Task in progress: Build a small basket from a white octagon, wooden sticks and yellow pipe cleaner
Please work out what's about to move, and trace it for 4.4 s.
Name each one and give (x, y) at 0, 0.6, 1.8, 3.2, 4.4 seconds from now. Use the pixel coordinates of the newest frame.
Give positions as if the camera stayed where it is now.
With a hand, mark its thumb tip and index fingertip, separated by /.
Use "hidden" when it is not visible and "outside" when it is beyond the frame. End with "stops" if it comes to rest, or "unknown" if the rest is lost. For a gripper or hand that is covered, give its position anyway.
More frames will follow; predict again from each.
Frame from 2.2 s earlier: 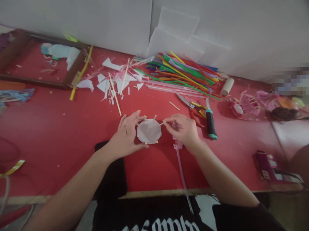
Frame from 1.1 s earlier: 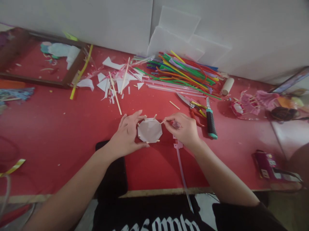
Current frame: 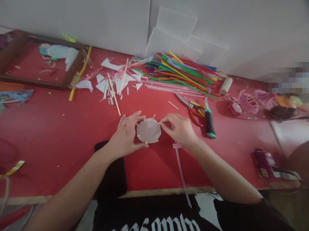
short wooden stick: (173, 105) (173, 105) (163, 131) stops
pink hot glue gun: (177, 146) (177, 146) (177, 146) (177, 146) (197, 137)
right hand: (163, 123)/(163, 126) (178, 106)/(176, 103) (166, 130)/(165, 130) (164, 132)/(163, 135) (206, 143)/(204, 138)

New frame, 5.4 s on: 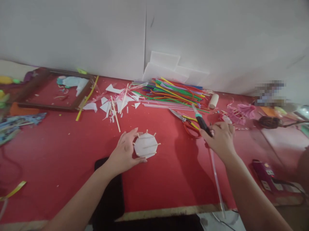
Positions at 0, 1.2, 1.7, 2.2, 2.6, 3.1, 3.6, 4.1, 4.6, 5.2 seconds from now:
short wooden stick: (159, 144) (159, 144) (162, 144) (161, 144) (163, 142) (163, 142) (163, 142) (163, 142) (163, 142) (165, 139)
black and teal utility knife: (202, 123) (144, 99) stops
right hand: (200, 129)/(206, 132) (167, 138)/(163, 134) (162, 145)/(159, 144) (162, 144)/(159, 145) (166, 144)/(164, 138) (185, 144)/(181, 143) (163, 153)/(160, 150) (162, 151)/(159, 151) (161, 151)/(160, 154) (170, 142)/(168, 141)

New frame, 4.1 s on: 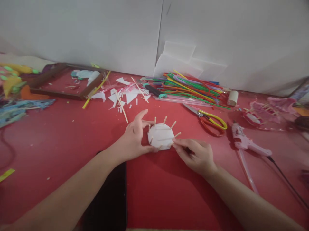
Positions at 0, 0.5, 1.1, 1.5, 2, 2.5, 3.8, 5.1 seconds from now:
white octagon base with sticks: (161, 137) (161, 136) (162, 133) (161, 138) (166, 134) (162, 143) (164, 142) (162, 139)
left hand: (159, 151)/(149, 111) (158, 150)/(149, 112) (148, 140)/(145, 111) (158, 152)/(150, 114) (160, 152)/(144, 111) (158, 162)/(149, 116) (159, 158)/(158, 122) (159, 160)/(154, 119)
right hand: (176, 144)/(173, 144) (176, 144)/(174, 148) (185, 137)/(182, 135) (175, 146)/(179, 148) (185, 138)/(184, 137) (186, 142)/(182, 138) (181, 139)/(178, 141) (182, 147)/(180, 141)

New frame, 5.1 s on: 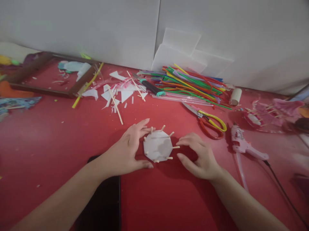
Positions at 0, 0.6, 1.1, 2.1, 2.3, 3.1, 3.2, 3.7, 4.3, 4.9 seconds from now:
left hand: (155, 166)/(150, 122) (154, 164)/(153, 128) (154, 164)/(152, 125) (154, 164)/(153, 126) (154, 164)/(153, 125) (152, 177)/(151, 123) (145, 166)/(146, 125) (136, 148)/(147, 134) (142, 152)/(146, 126) (135, 128)/(138, 123)
right hand: (179, 153)/(178, 146) (180, 150)/(175, 147) (176, 148)/(175, 150) (176, 148)/(176, 151) (176, 147)/(175, 150) (182, 159)/(181, 135) (188, 157)/(184, 136) (183, 152)/(178, 138) (188, 152)/(185, 136) (208, 133)/(203, 132)

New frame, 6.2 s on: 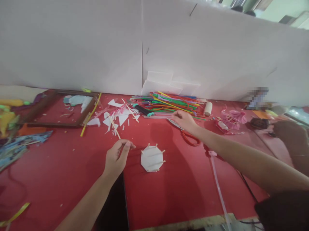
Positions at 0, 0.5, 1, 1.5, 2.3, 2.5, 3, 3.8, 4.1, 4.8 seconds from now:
bunch of yellow pipe cleaners: (171, 99) (168, 98) (142, 111) (154, 120) (153, 121) (144, 114) (149, 124) stops
left hand: (130, 143)/(132, 147) (124, 122)/(124, 125) (144, 109)/(146, 110) (142, 115)/(144, 112) (146, 117)/(147, 114) (144, 115)/(143, 113) (136, 116)/(139, 116) (139, 116)/(141, 116) (139, 117)/(142, 116) (139, 116)/(141, 113)
right hand: (172, 118)/(173, 120) (166, 106)/(167, 102) (149, 110)/(145, 110) (162, 99)/(163, 95) (149, 100)/(145, 99) (141, 112)/(136, 111) (157, 104)/(156, 105) (163, 102)/(164, 99) (162, 101)/(164, 98) (143, 121)/(142, 123)

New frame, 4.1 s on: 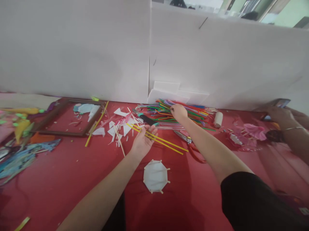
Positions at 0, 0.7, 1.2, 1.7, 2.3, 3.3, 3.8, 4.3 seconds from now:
right hand: (169, 110)/(170, 106) (148, 132)/(147, 134) (171, 115)/(172, 111) (175, 112)/(177, 108) (175, 107)/(176, 103) (173, 112)/(174, 108) (174, 110)/(175, 106) (167, 109)/(163, 103)

